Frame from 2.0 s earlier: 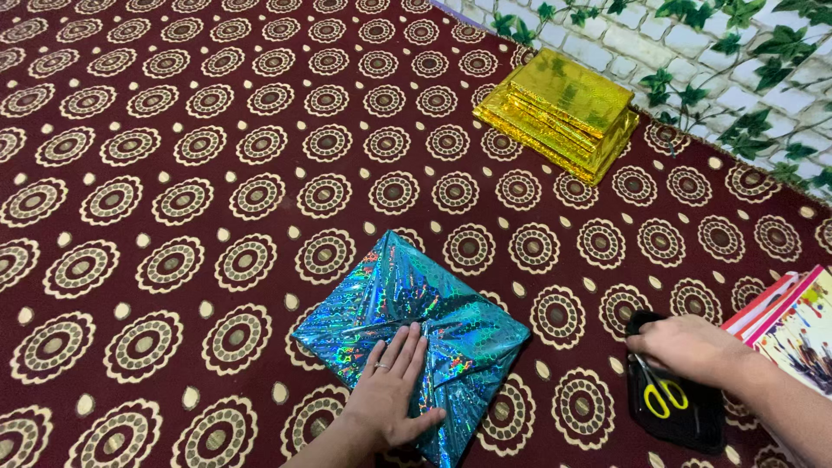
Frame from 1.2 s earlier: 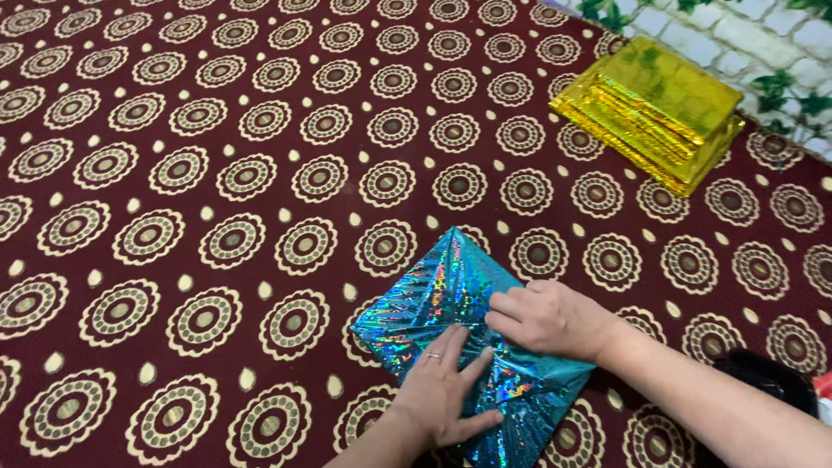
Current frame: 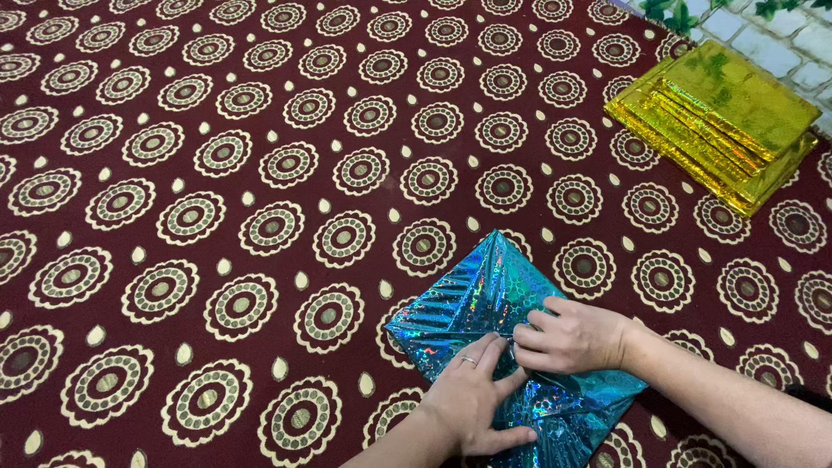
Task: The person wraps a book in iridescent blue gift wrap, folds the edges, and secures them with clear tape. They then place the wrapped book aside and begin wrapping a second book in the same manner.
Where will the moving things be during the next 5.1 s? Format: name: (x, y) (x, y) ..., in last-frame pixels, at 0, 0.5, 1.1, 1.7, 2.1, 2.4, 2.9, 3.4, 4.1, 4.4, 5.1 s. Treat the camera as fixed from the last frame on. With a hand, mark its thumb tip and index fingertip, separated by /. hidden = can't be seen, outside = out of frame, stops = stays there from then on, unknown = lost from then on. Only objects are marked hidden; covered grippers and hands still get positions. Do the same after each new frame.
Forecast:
book wrapped in iridescent blue paper: (512, 351) (511, 348) (513, 352) (515, 354) (523, 356) (523, 360) (532, 360) stops
roll of clear tape: hidden hidden hidden (545, 335) (566, 329) (574, 322) (570, 317) (563, 314) (552, 317) (558, 312) (552, 310)
yellow-handled scissors: outside outside outside outside outside outside outside outside outside outside (577, 368)
left hand: (533, 437)/(522, 369) (526, 447)/(521, 361) (540, 431)/(520, 344) (543, 402)/(519, 351) (548, 389)/(539, 334) (541, 384)/(543, 323) (568, 329)/(544, 325) (559, 327)/(541, 319) (546, 313)/(538, 306) (561, 318)/(534, 320) (557, 311)/(532, 304)
right hand: (531, 357)/(531, 348) (540, 355)/(534, 347) (572, 328)/(543, 324) (576, 347)/(547, 333) (580, 330)/(547, 310) (579, 325)/(569, 299) (580, 322)/(579, 309) (797, 442)/(792, 431) outside outside (576, 389)/(600, 370)

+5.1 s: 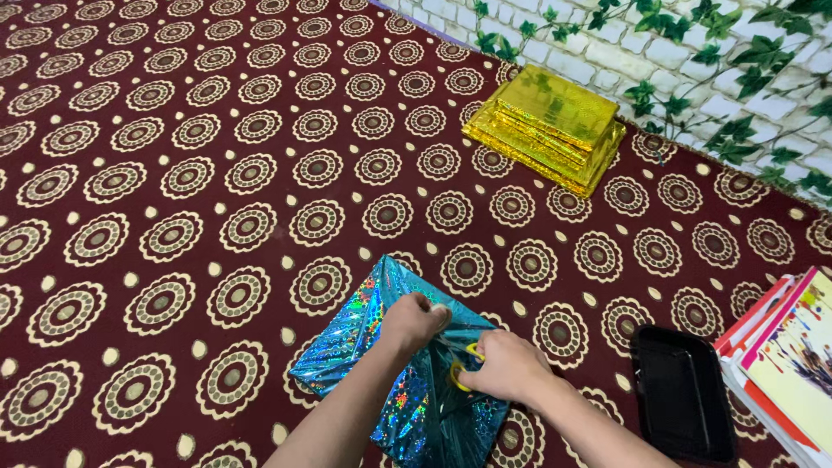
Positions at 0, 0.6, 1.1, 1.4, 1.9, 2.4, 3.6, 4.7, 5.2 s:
book wrapped in iridescent blue paper: (408, 364) (408, 364) (408, 364) (408, 364) (408, 364) (408, 364) (425, 356) hidden hidden
roll of clear tape: (439, 313) (439, 313) (427, 283) (458, 292) (586, 333) (672, 341) (697, 383) hidden hidden
yellow-handled scissors: (462, 361) (464, 353) (642, 323) (671, 400) (679, 410) (679, 410) (679, 410) hidden hidden
left hand: (446, 313)/(427, 312) (439, 300)/(425, 308) (426, 278)/(421, 282) (454, 287)/(451, 289) (577, 324)/(571, 330) (429, 326)/(425, 323) (373, 399)/(350, 406) unknown
right hand: (463, 381)/(485, 357) (466, 368)/(486, 362) (633, 335)/(661, 344) (660, 401)/(694, 412) (590, 327)/(569, 324) (679, 337)/(676, 343) (463, 306)/(467, 298) unknown

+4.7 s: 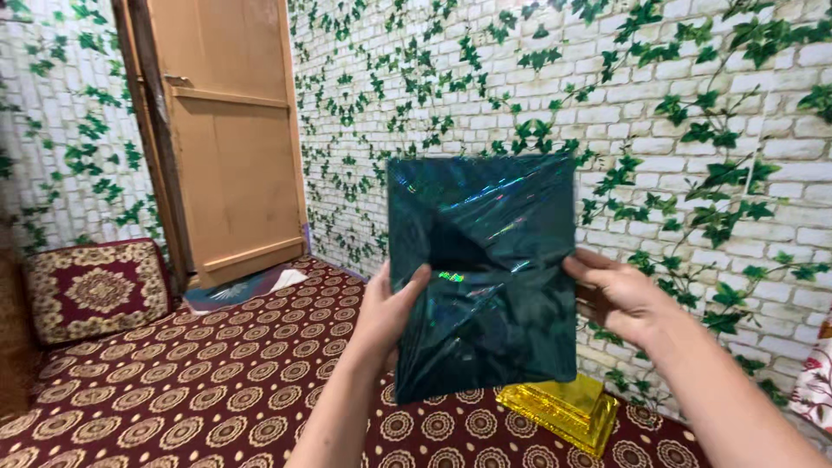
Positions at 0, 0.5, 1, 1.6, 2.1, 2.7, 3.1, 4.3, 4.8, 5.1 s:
book wrapped in iridescent blue paper: (482, 276) (532, 281) (482, 249) (503, 283) (554, 300) (621, 322) (679, 377) outside (628, 443) (632, 438)
left hand: (427, 266)/(427, 255) (456, 269)/(460, 270) (503, 227)/(524, 257) (426, 244)/(465, 248) (446, 235)/(479, 249) (485, 291)/(516, 320) (552, 421)/(536, 423) unknown
right hand: (575, 267)/(567, 254) (598, 262)/(581, 265) (517, 262)/(518, 242) (591, 241)/(602, 229) (635, 280)/(607, 291) (689, 304)/(669, 309) (730, 370)/(712, 375) outside outside outside/(627, 467)

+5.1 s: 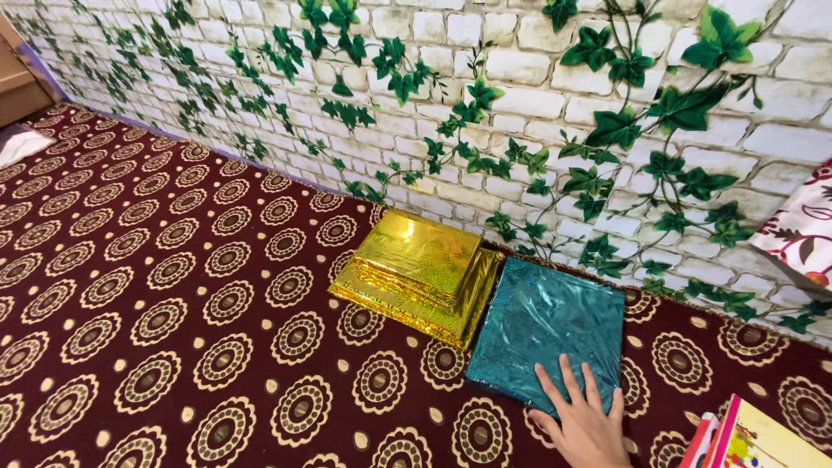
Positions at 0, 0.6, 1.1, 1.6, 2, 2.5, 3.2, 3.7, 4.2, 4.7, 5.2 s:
book wrapped in iridescent blue paper: (549, 338) (572, 344) stops
right hand: (531, 412)/(538, 369) outside/(621, 464) outside outside outside unknown

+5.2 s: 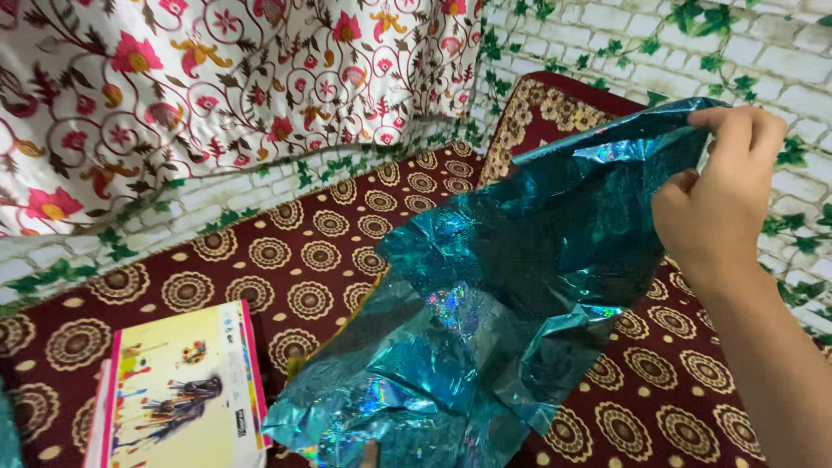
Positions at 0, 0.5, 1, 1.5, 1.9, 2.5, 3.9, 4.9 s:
blue and silver holographic wrapping sheet: (494, 299) (496, 277) (405, 308) outside hidden hidden hidden hidden
left hand: (390, 401)/(380, 396) (417, 409)/(374, 346) outside unknown
right hand: (701, 181)/(701, 128) (533, 139)/(540, 96) unknown

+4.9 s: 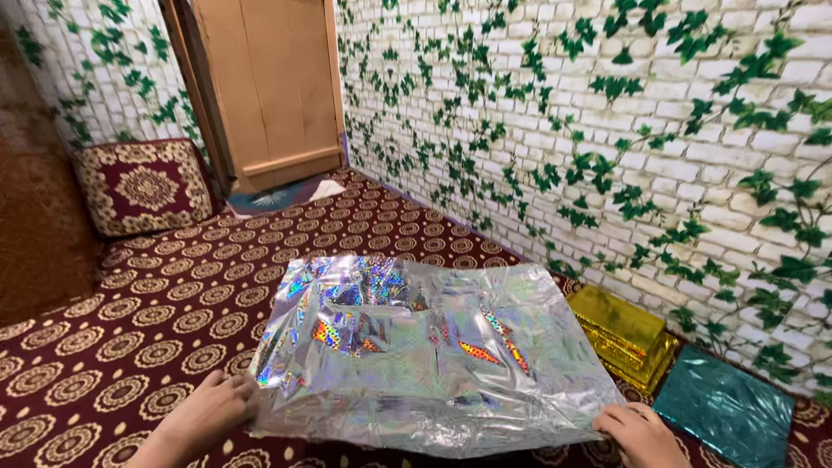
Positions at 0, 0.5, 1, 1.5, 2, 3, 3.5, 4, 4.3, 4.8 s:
blue and silver holographic wrapping sheet: (429, 354) (430, 395) (436, 428) (439, 431) (431, 430) stops
yellow drawing book with pink edges: outside outside outside outside outside outside outside outside (603, 360) (462, 403)
left hand: (240, 420)/(248, 413) (272, 443)/(279, 439) outside outside outside outside/(514, 465) outside/(510, 465) (476, 368)/(480, 348) (389, 357)/(395, 335) (352, 410)/(356, 398)
right hand: (628, 445)/(598, 424) outside/(579, 448) outside (594, 459)/(581, 448) outside/(650, 463) outside outside outside (643, 331)/(648, 328) (503, 371)/(500, 368)

